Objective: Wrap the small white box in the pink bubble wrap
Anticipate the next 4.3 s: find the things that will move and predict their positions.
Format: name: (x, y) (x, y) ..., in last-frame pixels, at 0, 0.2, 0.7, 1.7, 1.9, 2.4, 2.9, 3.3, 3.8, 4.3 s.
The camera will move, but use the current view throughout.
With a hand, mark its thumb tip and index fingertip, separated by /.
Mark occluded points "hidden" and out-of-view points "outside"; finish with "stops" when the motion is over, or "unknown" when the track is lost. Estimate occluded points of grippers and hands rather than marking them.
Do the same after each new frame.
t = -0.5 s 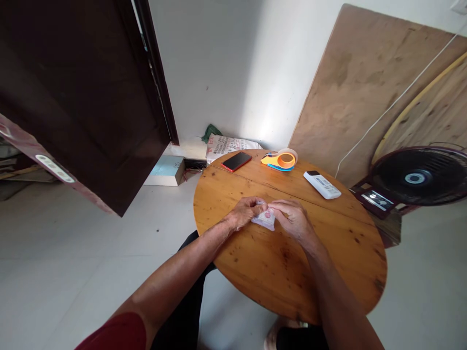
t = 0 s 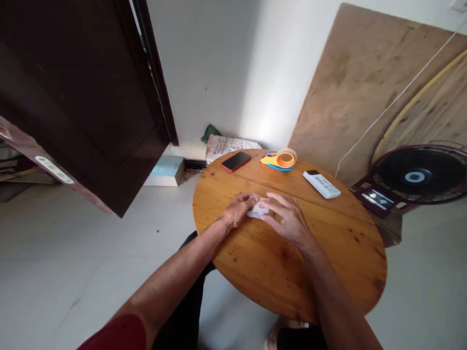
small white box in pink bubble wrap: (260, 208) (260, 208) (260, 205) (269, 204) (268, 204) (271, 204) (269, 203) (270, 204) (272, 214) (272, 213)
left hand: (262, 198)/(260, 200) (263, 198)/(260, 199) (265, 199)/(259, 195) (270, 206)/(265, 190) (272, 207)/(264, 190) (270, 206)/(264, 188) (269, 205)/(264, 188) (270, 208)/(264, 188) (272, 215)/(262, 194) (269, 211)/(262, 194)
right hand: (264, 215)/(261, 203) (266, 213)/(261, 202) (267, 215)/(263, 208) (274, 203)/(278, 188) (273, 204)/(278, 189) (275, 203)/(278, 190) (281, 201)/(278, 190) (272, 205)/(277, 189) (274, 211)/(275, 200) (279, 205)/(278, 195)

